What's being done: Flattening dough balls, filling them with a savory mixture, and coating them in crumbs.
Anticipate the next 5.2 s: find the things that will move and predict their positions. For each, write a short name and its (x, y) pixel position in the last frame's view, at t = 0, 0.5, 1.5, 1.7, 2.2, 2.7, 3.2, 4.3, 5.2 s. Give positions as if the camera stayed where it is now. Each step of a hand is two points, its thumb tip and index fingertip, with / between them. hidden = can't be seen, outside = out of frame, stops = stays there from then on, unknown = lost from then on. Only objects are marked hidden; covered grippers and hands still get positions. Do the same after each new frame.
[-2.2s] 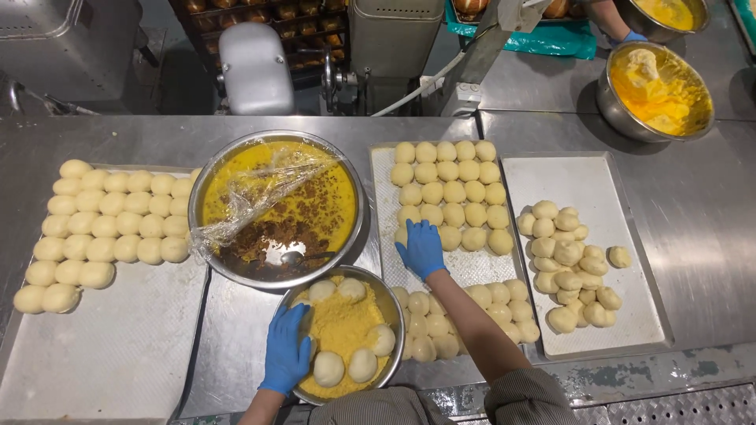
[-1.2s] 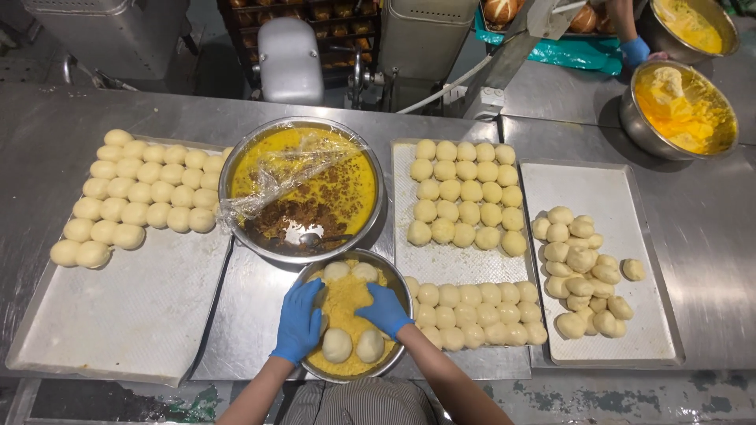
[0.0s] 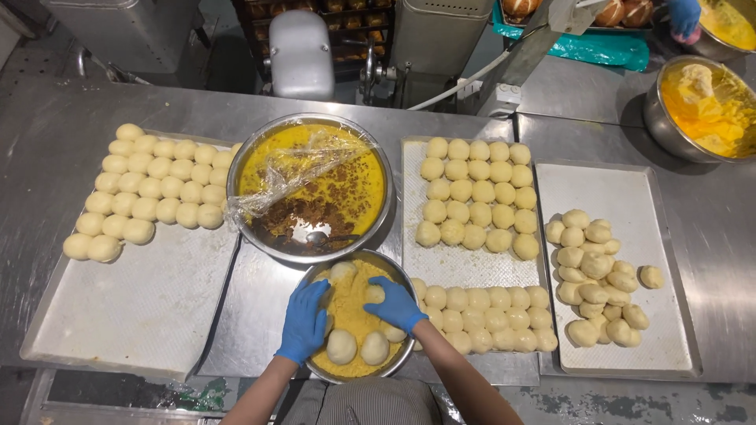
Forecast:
dough ball: (374, 294) (465, 261) (536, 273) stops
dough ball: (343, 273) (343, 273) (343, 273) (345, 278) (352, 279) (355, 290) (500, 256) (514, 265) (514, 265)
dough ball: (323, 277) (323, 277) hidden hidden hidden (334, 291) (358, 292) (343, 279) (366, 298)
left hand: (324, 313)/(324, 285) (323, 313)/(323, 286) (331, 298)/(326, 273) (339, 285)/(335, 267) (337, 285)/(342, 266) (338, 301)/(337, 278) (363, 305)/(371, 276) (347, 286)/(345, 265) (356, 300)/(358, 265)
right hand: (366, 307)/(372, 282) (453, 267)/(473, 251) (360, 319)/(373, 282) (361, 311)/(369, 286) (364, 299)/(360, 266) (351, 308)/(356, 275) (481, 259)/(505, 245) (360, 294)/(362, 267) (362, 309)/(363, 283)

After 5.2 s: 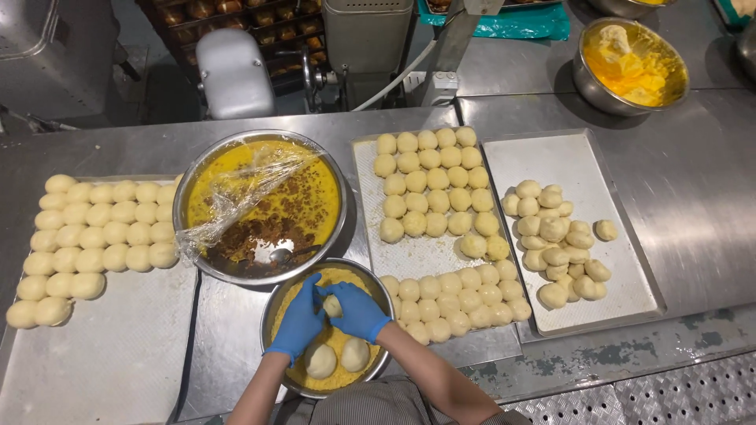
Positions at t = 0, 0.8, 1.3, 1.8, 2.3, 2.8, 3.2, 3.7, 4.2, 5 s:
dough ball: (333, 306) (454, 242) stops
dough ball: hidden (296, 332) (318, 296) (320, 293) (331, 304) (387, 254) (425, 246) stops
dough ball: (320, 360) (320, 360) (320, 360) (320, 360) (326, 356) (314, 339) (313, 312) (307, 313) (346, 286) (403, 247)
left hand: (324, 310)/(320, 275) (288, 340)/(297, 311) (305, 323)/(301, 281) (310, 321)/(298, 297) (332, 358)/(328, 344) (318, 354)/(308, 325) (318, 329)/(309, 293) (290, 326)/(289, 306) (286, 315)/(287, 303) (331, 336)/(330, 317)
right hand: (331, 318)/(328, 292) (413, 251)/(416, 231) (338, 320)/(342, 285) (319, 312)/(316, 282) (331, 322)/(325, 289) (380, 266)/(382, 241) (408, 252)/(415, 230) (321, 331)/(328, 290) (322, 319)/(301, 294) (395, 251)/(404, 233)

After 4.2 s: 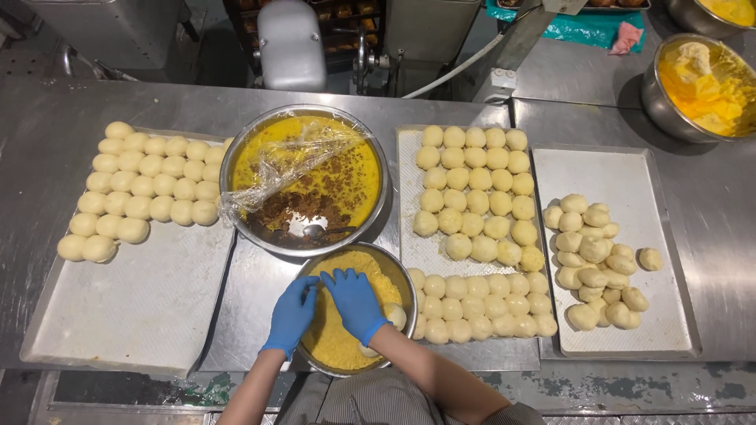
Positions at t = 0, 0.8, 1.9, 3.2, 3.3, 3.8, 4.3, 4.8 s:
dough ball: (372, 273) (434, 244) (440, 257) stops
dough ball: (370, 347) (370, 347) (370, 347) (334, 318) (333, 327) (323, 318) (132, 330) (144, 354)
dough ball: (393, 316) (393, 316) (393, 316) (366, 293) (365, 295) (374, 289) (202, 311) (168, 355)
left hand: (313, 291)/(316, 279) (356, 319)/(356, 301) (343, 333)/(314, 315) (341, 330)/(337, 306) (336, 335)/(338, 316) (324, 330)/(326, 311) (147, 330)/(141, 319) (144, 350)/(152, 337)
right hand: (347, 301)/(330, 273) (427, 246)/(439, 230) (364, 324)/(381, 284) (367, 313)/(365, 273) (369, 309)/(361, 275) (365, 300)/(370, 277) (178, 323)/(192, 295) (145, 364)/(148, 333)

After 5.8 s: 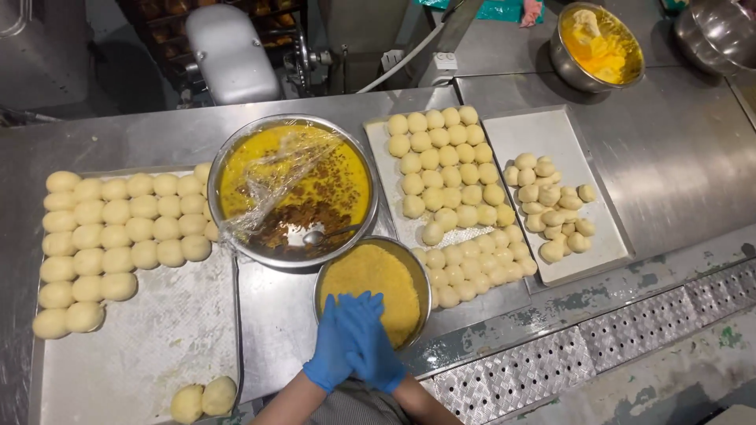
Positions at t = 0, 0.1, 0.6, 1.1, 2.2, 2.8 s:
steel bowl of yellow crumbs: (372, 295) (372, 295) (372, 295) (372, 295) (360, 305) (359, 311)
left hand: (334, 302)/(364, 296) (350, 292)/(377, 283) (345, 293)/(355, 278) (350, 270)/(383, 265) (366, 371)/(365, 365) (363, 374)/(363, 366)
right hand: (351, 340)/(349, 302) (390, 299)/(396, 274) (428, 236)/(433, 215) (379, 304)/(375, 270) (500, 288)/(507, 289) (505, 296)/(513, 298)

